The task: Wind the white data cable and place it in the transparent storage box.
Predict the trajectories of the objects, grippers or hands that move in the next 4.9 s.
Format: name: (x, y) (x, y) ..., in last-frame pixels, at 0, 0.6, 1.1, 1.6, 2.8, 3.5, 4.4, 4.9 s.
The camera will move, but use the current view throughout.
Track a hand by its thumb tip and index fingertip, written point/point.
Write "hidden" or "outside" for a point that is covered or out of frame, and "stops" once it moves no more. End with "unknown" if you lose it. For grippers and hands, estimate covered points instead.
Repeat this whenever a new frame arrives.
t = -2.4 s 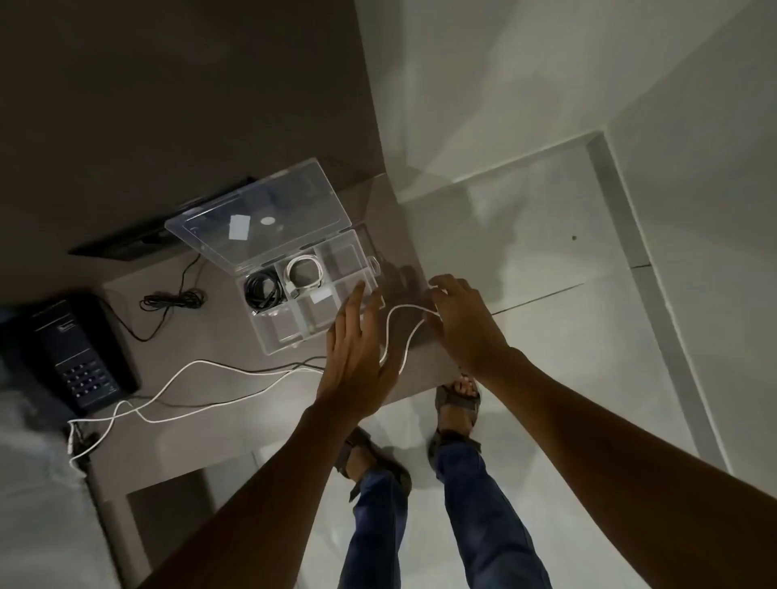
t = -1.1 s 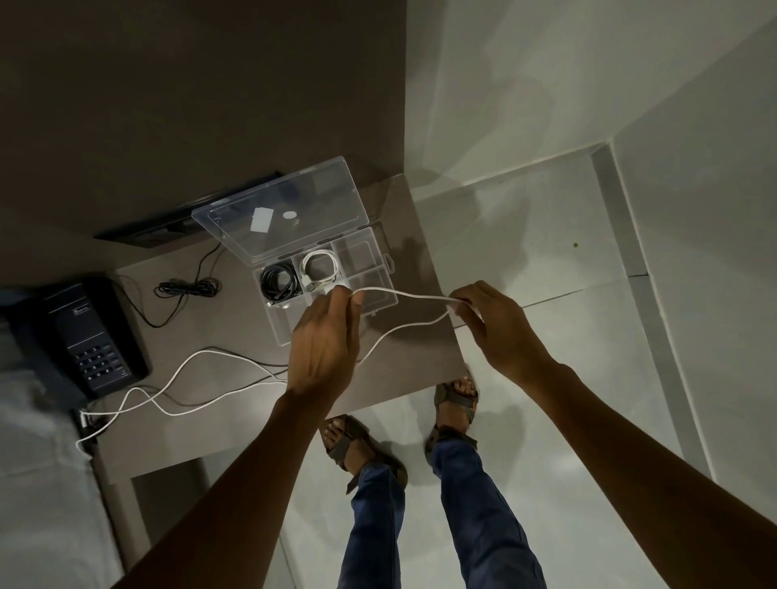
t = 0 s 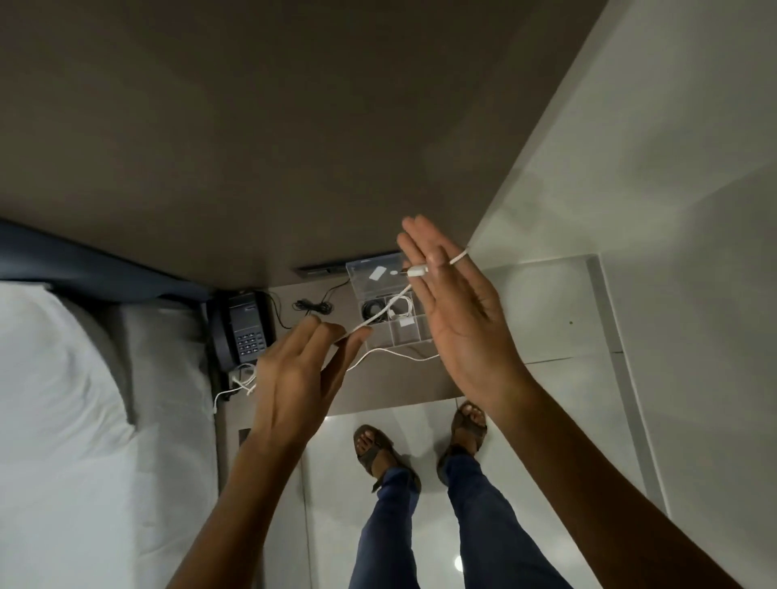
white data cable: (370, 321) (319, 410) (480, 377) (639, 372) (438, 524) (650, 326) (553, 360) (531, 390)
left hand: (359, 339)/(344, 340) (301, 289)/(291, 342) (416, 398)/(397, 454) (550, 508)/(493, 570) (504, 317)/(374, 375) (473, 447)/(431, 454) (465, 418)/(447, 368) (467, 394)/(527, 406)
right hand: (433, 260)/(413, 226) (317, 411)/(282, 479) (594, 311)/(517, 238) (563, 316)/(524, 270) (424, 496)/outside (568, 316)/(453, 296) (580, 291)/(468, 230) (549, 318)/(441, 279)

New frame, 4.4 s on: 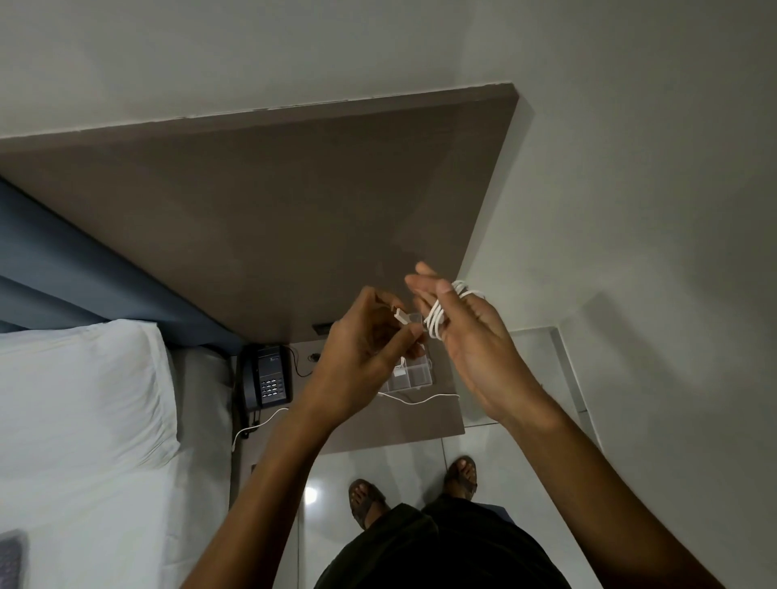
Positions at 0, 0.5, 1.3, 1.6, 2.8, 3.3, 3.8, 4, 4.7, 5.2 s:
white data cable: (439, 312) (435, 325) (442, 337) (423, 360) (452, 365) (422, 358) stops
left hand: (412, 330)/(408, 318) (414, 326)/(434, 330) (414, 331)/(428, 326) (411, 317)/(430, 321) (436, 363)/(439, 354) (413, 356)/(416, 349) (407, 350)/(407, 348) (409, 353)/(409, 352) (411, 362)/(410, 357) (411, 367)/(412, 355)
right hand: (442, 288)/(414, 274) (437, 299)/(406, 290) (435, 311)/(410, 320) (423, 320)/(430, 347) (457, 359)/(450, 356) (428, 352)/(430, 356) (421, 351)/(425, 355) (424, 356)/(426, 356) stops

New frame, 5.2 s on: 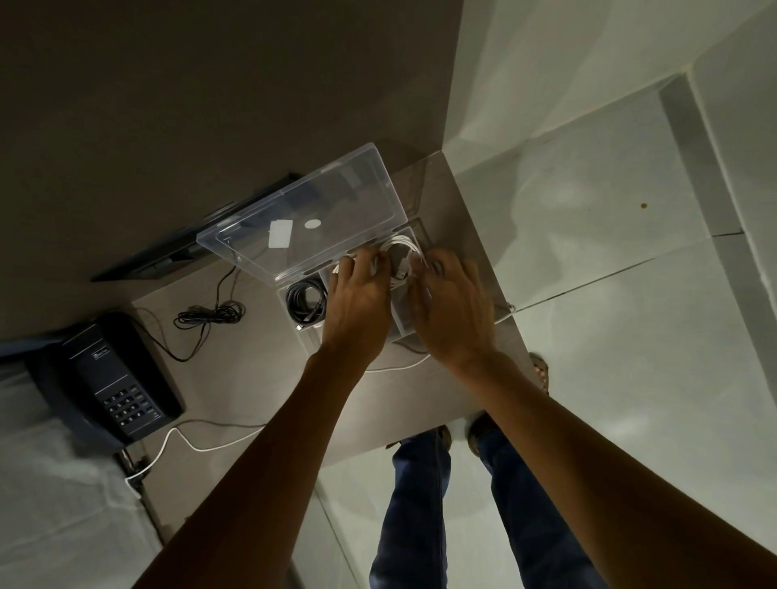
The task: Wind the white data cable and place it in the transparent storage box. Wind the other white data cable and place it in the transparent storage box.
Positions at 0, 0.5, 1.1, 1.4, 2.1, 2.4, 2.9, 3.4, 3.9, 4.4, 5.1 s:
white data cable: (260, 431) (260, 431) (312, 409) (220, 533) hidden hidden hidden hidden hidden hidden hidden
left hand: (393, 287)/(389, 255) (399, 306)/(395, 288) (483, 401)/(469, 366) (503, 514)/(516, 466) unknown
right hand: (413, 272)/(413, 263) (466, 349)/(469, 311) (481, 392)/(471, 379) outside/(533, 567) unknown

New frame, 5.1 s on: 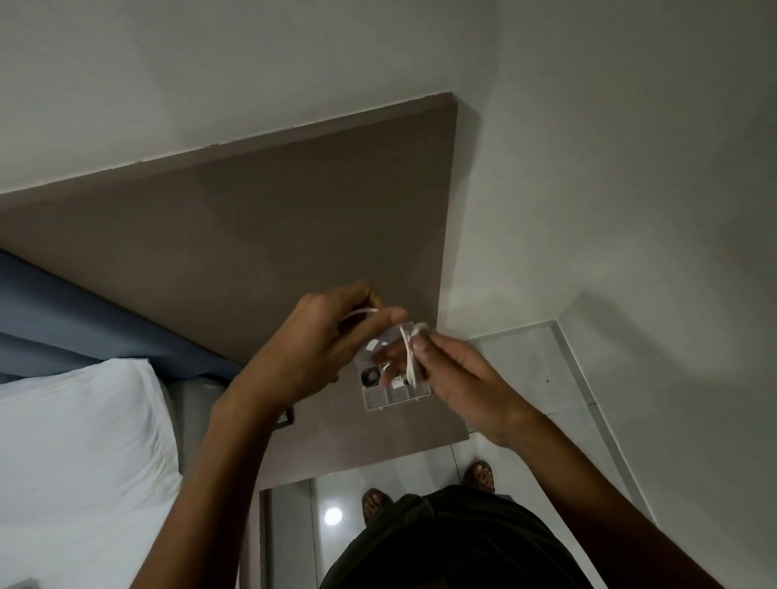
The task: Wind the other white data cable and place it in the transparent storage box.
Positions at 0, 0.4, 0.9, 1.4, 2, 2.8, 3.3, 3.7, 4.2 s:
white data cable: (409, 353) (409, 360) (423, 348) (422, 357) (413, 355) (420, 367) (424, 382) stops
left hand: (397, 315)/(385, 325) (403, 314)/(392, 322) (399, 331)/(425, 347) (405, 356)/(417, 352) (404, 361)/(398, 341) (395, 368)/(407, 368) (412, 388)/(412, 388) stops
right hand: (414, 341)/(384, 353) (427, 337)/(398, 346) (440, 323)/(431, 339) (440, 331)/(423, 346) (437, 336)/(412, 338) (435, 348)/(427, 349) (438, 375)/(438, 372) (426, 375)/(429, 374) (427, 379)/(431, 382)

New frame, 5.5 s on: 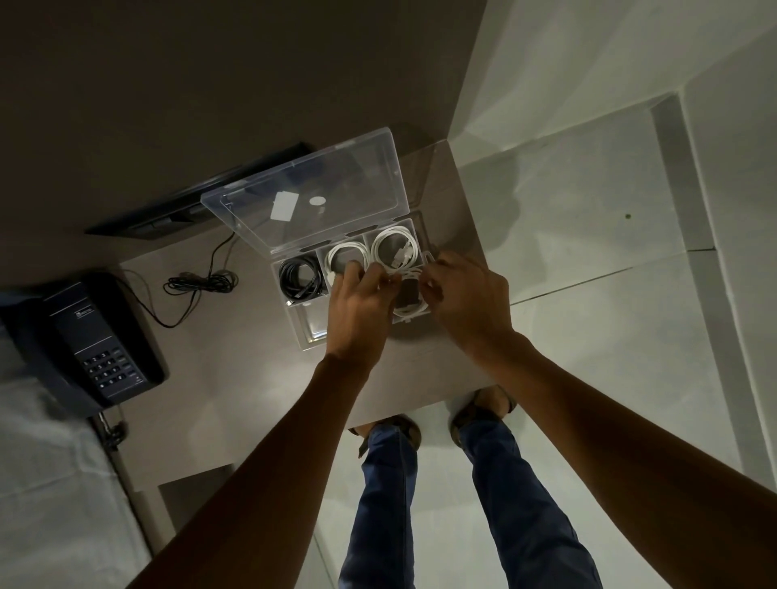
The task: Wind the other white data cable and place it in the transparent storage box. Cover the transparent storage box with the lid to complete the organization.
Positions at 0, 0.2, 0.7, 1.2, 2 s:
transparent storage box lid: (308, 193) (308, 193) (309, 194) (330, 213) (353, 280)
left hand: (391, 300)/(389, 284) (393, 314)/(395, 288) (315, 221)/(299, 190) (299, 219)/(278, 206) (359, 339)/(362, 322)
right hand: (423, 279)/(432, 283) (423, 283)/(430, 287) (426, 287)/(436, 279) (425, 290)/(431, 291) (415, 331)/(403, 287)

